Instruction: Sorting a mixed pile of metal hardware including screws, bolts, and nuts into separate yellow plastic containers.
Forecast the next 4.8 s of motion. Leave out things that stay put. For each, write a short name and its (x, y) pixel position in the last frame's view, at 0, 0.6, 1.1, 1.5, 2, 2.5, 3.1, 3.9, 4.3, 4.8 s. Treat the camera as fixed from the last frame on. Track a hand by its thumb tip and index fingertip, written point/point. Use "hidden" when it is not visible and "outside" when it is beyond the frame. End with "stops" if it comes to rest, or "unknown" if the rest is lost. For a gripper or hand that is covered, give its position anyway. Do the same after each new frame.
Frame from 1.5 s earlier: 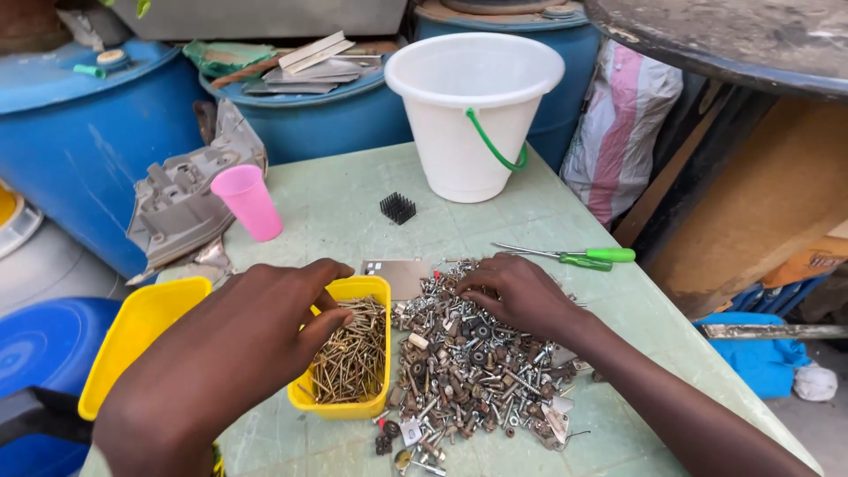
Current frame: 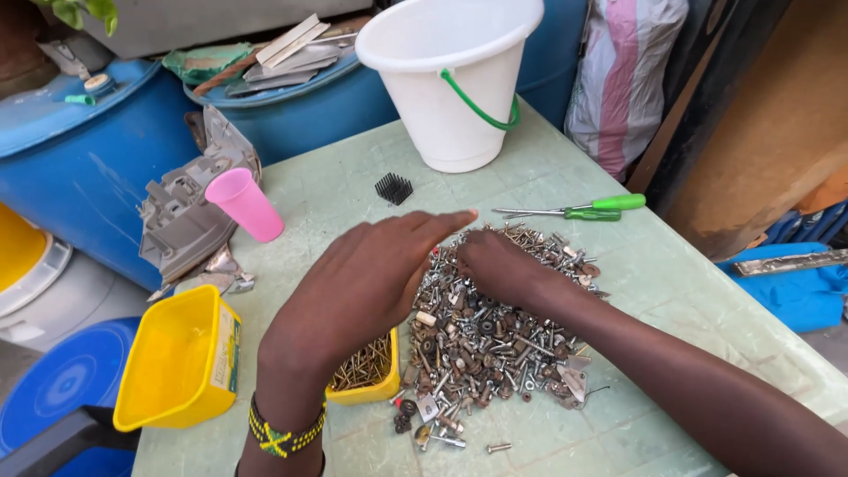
brass screw: hidden (414, 257) (310, 258) hidden hidden hidden hidden hidden hidden hidden
brass screw: hidden hidden hidden hidden hidden hidden hidden (506, 214) (466, 233) hidden
left hand: (419, 265)/(467, 218) (402, 262)/(391, 276) (289, 260)/(301, 255) (331, 296)/(341, 281) (450, 260)/(429, 268) (332, 304)/(313, 319) (371, 299)/(365, 312) (408, 300)/(404, 293) (444, 258)/(454, 231) (355, 259)/(353, 264)
right hand: (466, 261)/(476, 278) (421, 274)/(417, 279) (449, 283)/(441, 278) (445, 289)/(436, 285) (471, 237)/(459, 226) (501, 247)/(492, 242) (485, 244)/(486, 245) (511, 210)/(512, 208) (475, 236)/(477, 226) (438, 305)/(429, 294)

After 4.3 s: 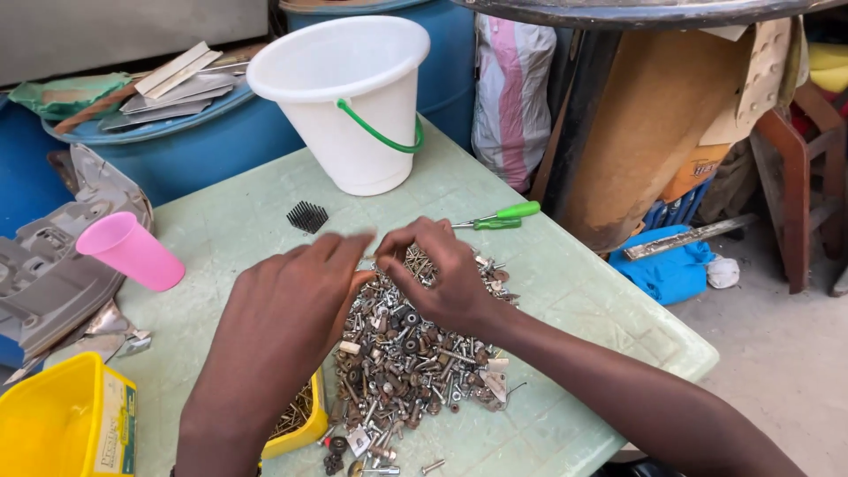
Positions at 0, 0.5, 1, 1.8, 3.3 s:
left hand: (351, 287)/(358, 260) (255, 302)/(254, 307) (196, 304)/(194, 285) (286, 358)/(294, 331) (349, 289)/(338, 283)
right hand: (382, 261)/(383, 251) (357, 334)/(347, 325) (364, 312)/(353, 298) (408, 261)/(405, 251) (363, 297)/(350, 279)

